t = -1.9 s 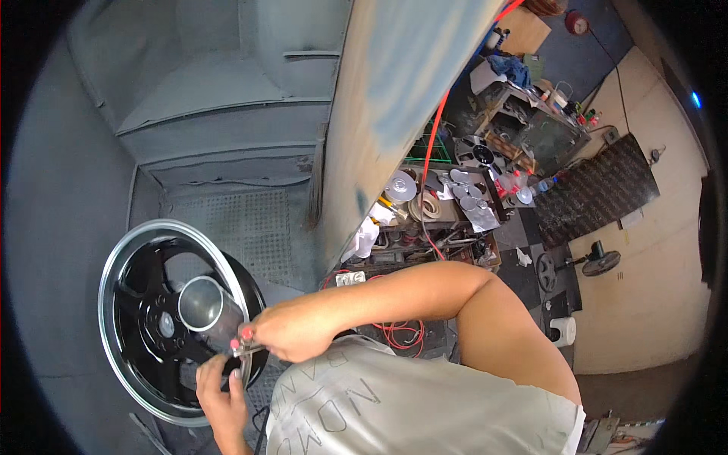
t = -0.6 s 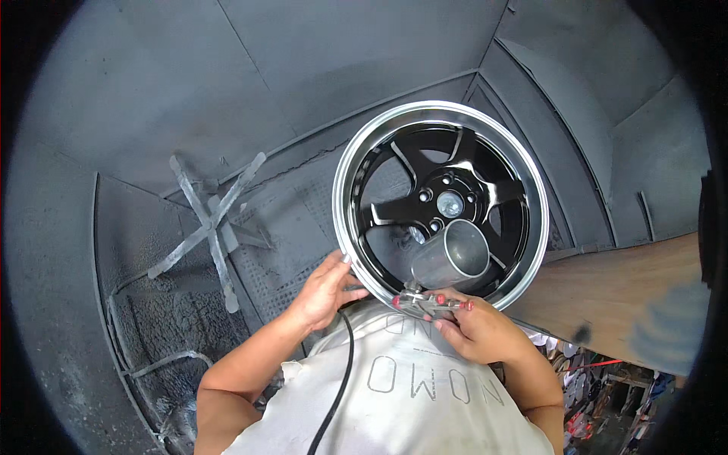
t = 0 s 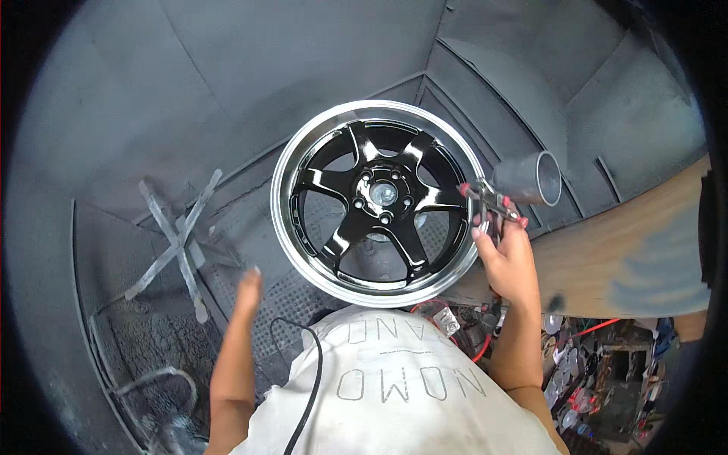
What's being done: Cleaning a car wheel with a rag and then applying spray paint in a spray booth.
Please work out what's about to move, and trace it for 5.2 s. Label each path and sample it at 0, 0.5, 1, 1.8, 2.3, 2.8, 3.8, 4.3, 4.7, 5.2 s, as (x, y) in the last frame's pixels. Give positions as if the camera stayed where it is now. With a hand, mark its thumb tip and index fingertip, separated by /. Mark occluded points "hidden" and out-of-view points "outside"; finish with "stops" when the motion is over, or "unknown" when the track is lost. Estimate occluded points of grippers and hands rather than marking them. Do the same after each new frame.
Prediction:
spray gun with paint cup: (496, 200) (456, 310) (424, 241) outside outside outside outside outside outside hidden
white rag: (516, 320) (516, 320) (516, 320) (516, 320) (516, 320) (516, 320) (526, 355) (469, 397) (469, 348) (442, 348)
left hand: (255, 269)/(259, 276) (338, 418)/(338, 421) (287, 414)/(283, 414) outside outside outside (501, 426)/(510, 403) (483, 410)/(489, 405) (437, 363)/(423, 366) (373, 345)/(373, 346)
right hand: (478, 231)/(481, 221) (454, 346)/(442, 322) (398, 306)/(408, 273) outside/(228, 443) (391, 408)/(392, 399) (441, 397)/(445, 388) (514, 393)/(513, 388) (507, 411)/(502, 406) (522, 340)/(476, 313) (496, 355)/(471, 330)

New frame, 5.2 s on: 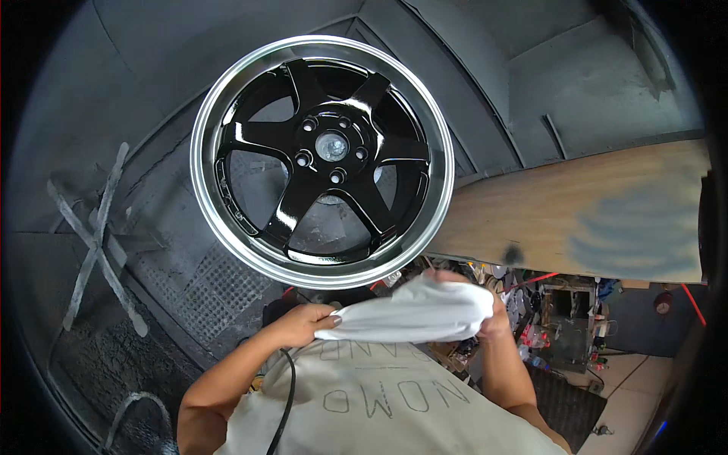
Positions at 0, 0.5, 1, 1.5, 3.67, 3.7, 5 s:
white rag: (412, 314) (465, 253) (466, 230) (457, 206) (449, 235) (449, 239) (446, 247)
left hand: (336, 321)/(333, 320) (230, 245)/(241, 245) (246, 228)/(251, 219) (242, 232)/(250, 226) (237, 236)/(244, 230) (239, 240)/(246, 234) (262, 258)/(272, 258)
right hand: (486, 323)/(453, 300) (465, 236)/(445, 204) (458, 202)/(451, 184) (466, 193)/(439, 172) (446, 268)/(433, 241) (438, 284)/(423, 257) (457, 243)/(440, 210)

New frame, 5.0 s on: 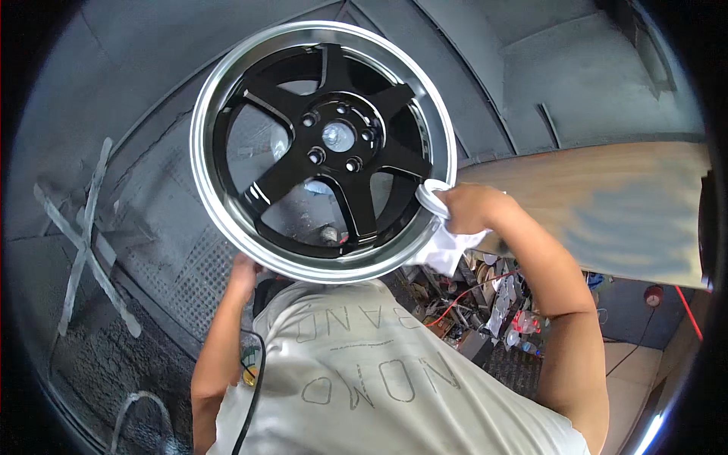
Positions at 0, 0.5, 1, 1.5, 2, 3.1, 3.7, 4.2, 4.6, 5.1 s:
black alloy wheel with silver rim: (330, 146) (328, 144) (330, 142) (320, 141) (325, 140) (318, 143) (318, 142) (318, 144) (315, 146) (322, 140)
white rag: (441, 237) (467, 180) (434, 251) (457, 195) (426, 268) (448, 199) (393, 251) (401, 269) (409, 258) (451, 304)
left hand: (253, 248)/(263, 248) (215, 222)/(225, 222) (228, 220)/(235, 212) (285, 262)/(291, 259) (223, 212)/(229, 208) (293, 259)/(294, 252) (264, 247)/(270, 243) (210, 203)/(220, 196) (207, 211)/(207, 205) (402, 368)/(412, 293)
right hand: (453, 233)/(436, 199) (458, 219)/(441, 198) (440, 256)/(428, 234) (451, 238)/(443, 220) (438, 261)/(422, 237) (446, 238)/(431, 210) (424, 277)/(412, 256) (412, 278)/(409, 256) (423, 289)/(419, 269) (494, 350)/(458, 321)

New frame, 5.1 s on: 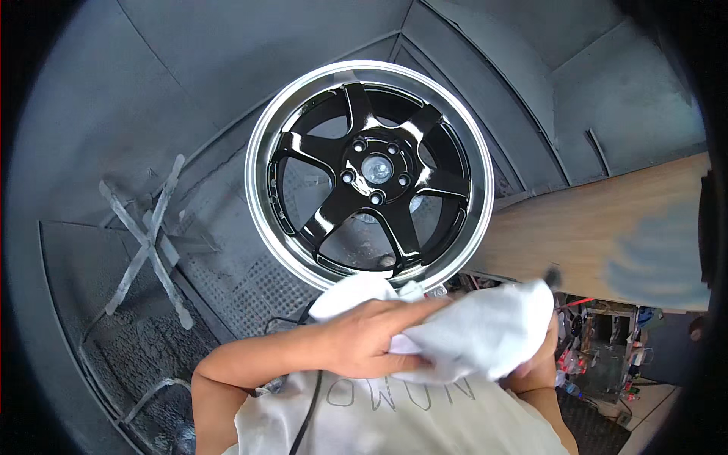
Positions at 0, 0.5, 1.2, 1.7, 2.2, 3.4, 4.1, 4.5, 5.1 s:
white rag: (472, 328) (424, 275) (332, 243) (436, 158) (435, 189) (414, 232) (493, 167) (441, 249) (382, 232)
left hand: (418, 382)/(439, 316) (473, 356)/(483, 316) (224, 202)/(226, 195) (271, 171)/(274, 170) (333, 271)/(338, 267) (335, 287)/(336, 285) (269, 174)/(268, 169) (279, 204)/(277, 199) (349, 295)/(348, 280)
right hand: (510, 378)/(476, 344) (460, 330)/(450, 262) (325, 285)/(310, 243) (443, 158)/(422, 141) (425, 196)/(415, 176) (382, 230)/(400, 224) (494, 185)/(481, 159) (454, 258)/(436, 234) (393, 255)/(389, 224)

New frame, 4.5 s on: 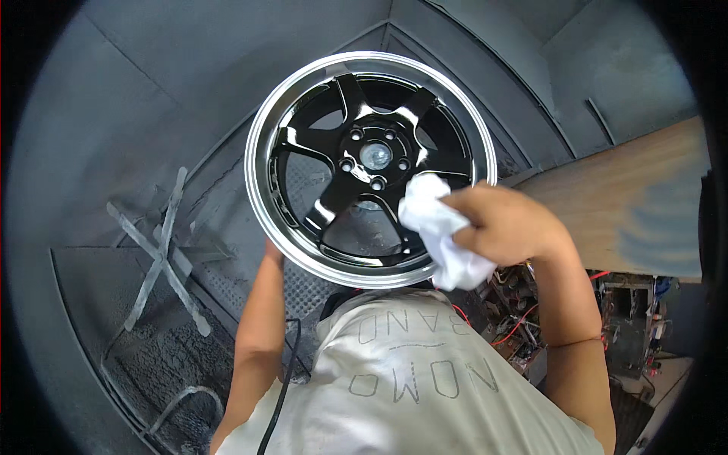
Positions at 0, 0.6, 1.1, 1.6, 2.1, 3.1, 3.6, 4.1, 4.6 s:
white rag: (441, 231) (383, 221) (353, 251) (338, 295) (356, 253) (480, 315) (536, 274) (530, 274) (530, 274)
left hand: (285, 204)/(283, 199) (362, 288)/(361, 273) (280, 228)/(292, 224) (347, 269)/(352, 265) (334, 256)/(342, 256) (322, 323)/(322, 325) (348, 389)/(344, 387) (295, 430)/(298, 431) outside
right hand: (458, 239)/(438, 216) (398, 242)/(391, 212) (368, 298)/(342, 263) (378, 330)/(332, 305) (360, 312)/(332, 269) (481, 287)/(468, 289) (539, 243)/(546, 232) (430, 304)/(430, 295) (331, 370)/(327, 355)

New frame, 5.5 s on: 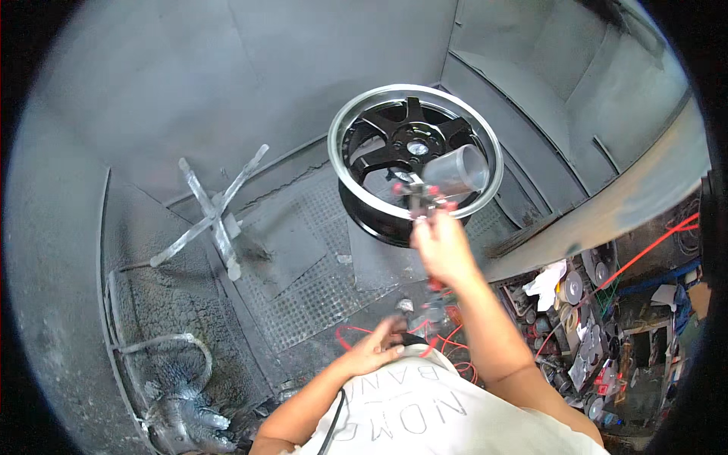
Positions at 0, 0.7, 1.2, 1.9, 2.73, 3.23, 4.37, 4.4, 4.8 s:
black alloy wheel with silver rim: (415, 157) (415, 157) (415, 158) (411, 173) (432, 139) (413, 158) stops
spray gun with paint cup: (430, 195) (527, 146) (427, 102) (514, 136) (489, 137) (497, 121) (542, 189) (542, 189) (529, 171)
left hand: (400, 344)/(397, 313) (401, 238)/(403, 236) (391, 206)/(398, 206) (380, 133)/(373, 126) (402, 197)/(401, 171) (315, 138)/(325, 149) (299, 177)/(331, 174) (300, 179)/(331, 175) (295, 166)/(324, 162)
right hand: (420, 224)/(413, 218) (525, 171)/(522, 165) (449, 227)/(437, 216) (516, 182)/(519, 177) (490, 235)/(480, 230) (500, 198)/(490, 191) (527, 238)/(528, 231) (526, 236)/(526, 230) (516, 203)/(512, 198)

